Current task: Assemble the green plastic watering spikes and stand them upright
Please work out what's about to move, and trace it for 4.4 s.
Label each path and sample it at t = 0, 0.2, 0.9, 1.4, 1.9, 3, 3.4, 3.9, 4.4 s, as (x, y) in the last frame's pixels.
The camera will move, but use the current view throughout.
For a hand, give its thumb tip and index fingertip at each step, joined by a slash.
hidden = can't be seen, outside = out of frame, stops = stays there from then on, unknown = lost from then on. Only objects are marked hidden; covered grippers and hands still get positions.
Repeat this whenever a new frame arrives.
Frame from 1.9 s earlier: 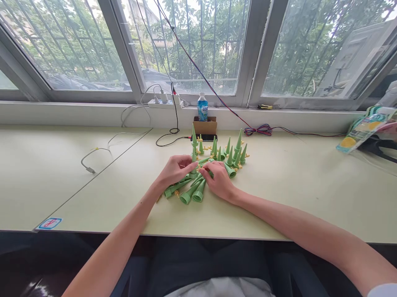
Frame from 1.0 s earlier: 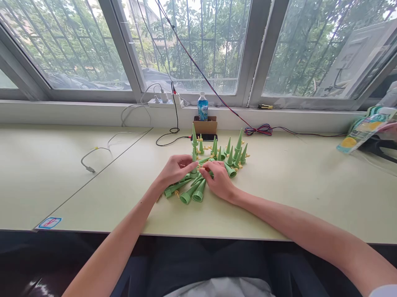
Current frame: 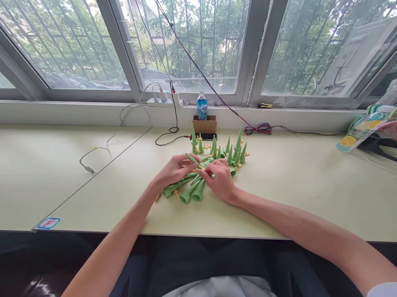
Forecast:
right hand: (198, 171)/(207, 178) (197, 171)/(207, 177) (202, 167)/(208, 178) (202, 167)/(202, 169) (202, 167)/(204, 174) (200, 169)/(201, 170) (201, 169)/(204, 177) (201, 169)/(202, 173) (201, 167)/(203, 168)

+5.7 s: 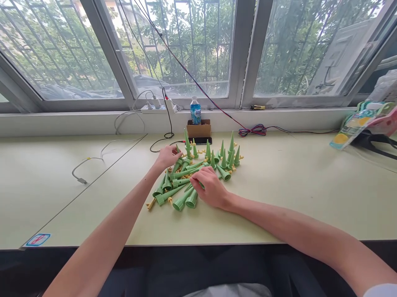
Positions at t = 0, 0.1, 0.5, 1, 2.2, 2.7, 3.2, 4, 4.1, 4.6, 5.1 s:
green plastic watering spike: hidden hidden hidden (177, 166) (166, 163) (165, 165) (164, 166) (164, 167) (163, 167) (159, 167) (159, 166)
left hand: (183, 155)/(181, 156) (184, 156)/(180, 157) (185, 164)/(177, 166) (182, 164)/(176, 166) (169, 152)/(173, 156) (170, 153)/(170, 161) (169, 151)/(165, 162) (165, 153)/(167, 158) (164, 152)/(165, 158) (162, 152)/(161, 160) (161, 151)/(160, 158)
right hand: (192, 180)/(193, 186) (192, 180)/(193, 186) (192, 180)/(194, 186) (192, 179)/(193, 186) (193, 179)/(194, 184) (193, 179)/(194, 184) (193, 179)/(194, 184) (187, 163)/(185, 168) (185, 165)/(183, 168) (180, 170)/(177, 171) (175, 169)/(174, 171)

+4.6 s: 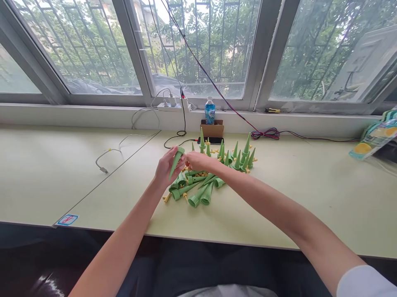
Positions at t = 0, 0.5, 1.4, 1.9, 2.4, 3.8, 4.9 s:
green plastic watering spike: (176, 162) (176, 160) (198, 170) (203, 172) (205, 175) (202, 181) (199, 177)
small yellow valve: hidden (186, 164) (208, 165) (210, 165) (208, 166) (208, 170) (204, 172)
left hand: (180, 147)/(178, 155) (178, 147)/(177, 153) (199, 159)/(197, 164) (203, 165)/(203, 170) (204, 166)/(204, 172) (204, 168)/(205, 171) (203, 163)/(202, 170)
right hand: (191, 167)/(188, 168) (187, 166)/(186, 167) (213, 168)/(210, 170) (215, 168)/(209, 166) (215, 167)/(208, 167) (212, 168)/(216, 179) (208, 171)/(210, 175)

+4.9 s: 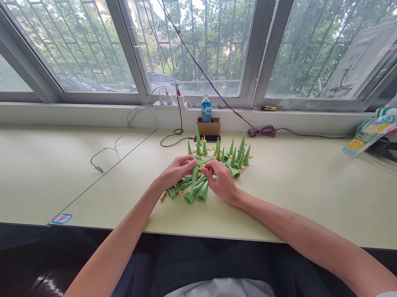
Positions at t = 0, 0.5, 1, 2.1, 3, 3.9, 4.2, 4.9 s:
left hand: (198, 161)/(197, 168) (199, 162)/(198, 169) (200, 163)/(198, 168) (201, 164)/(198, 169) (198, 161)/(198, 166) (202, 169)/(202, 168) stops
right hand: (203, 169)/(205, 173) (203, 170)/(205, 175) (206, 167)/(207, 176) (204, 171)/(205, 175) (206, 167)/(206, 170) (208, 165)/(214, 175) (207, 164)/(214, 175) (205, 169)/(210, 176)

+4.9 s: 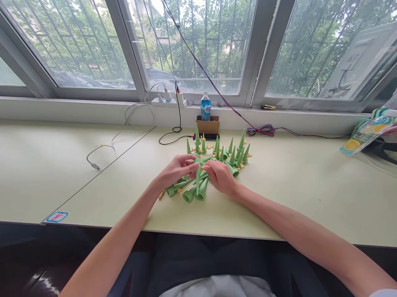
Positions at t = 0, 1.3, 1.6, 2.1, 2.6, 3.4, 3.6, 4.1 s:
right hand: (204, 167)/(209, 175) (205, 167)/(204, 168) (205, 167)/(210, 175) (205, 161)/(211, 175) (204, 164)/(209, 174) stops

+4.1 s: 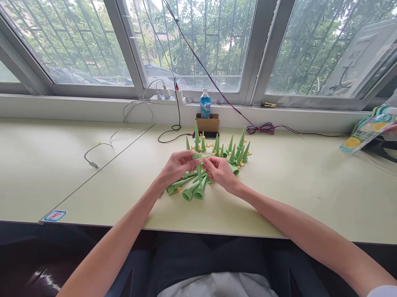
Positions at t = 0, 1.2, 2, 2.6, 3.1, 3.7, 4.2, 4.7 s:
green plastic watering spike: (198, 167) (196, 169) (195, 169) (194, 170) (192, 168) (193, 169) (188, 171) (189, 171)
left hand: (202, 162)/(202, 163) (200, 161)/(196, 162) (199, 159)/(198, 164) (199, 159)/(197, 167) (197, 155)/(191, 162) (196, 159)/(190, 164) (195, 158)/(186, 164) (196, 158)/(185, 164)
right hand: (203, 159)/(207, 170) (199, 166)/(208, 173) (201, 162)/(203, 174) (199, 163)/(203, 174) (208, 154)/(207, 168) (208, 157)/(209, 163) (206, 153)/(203, 157) (203, 157)/(200, 156)

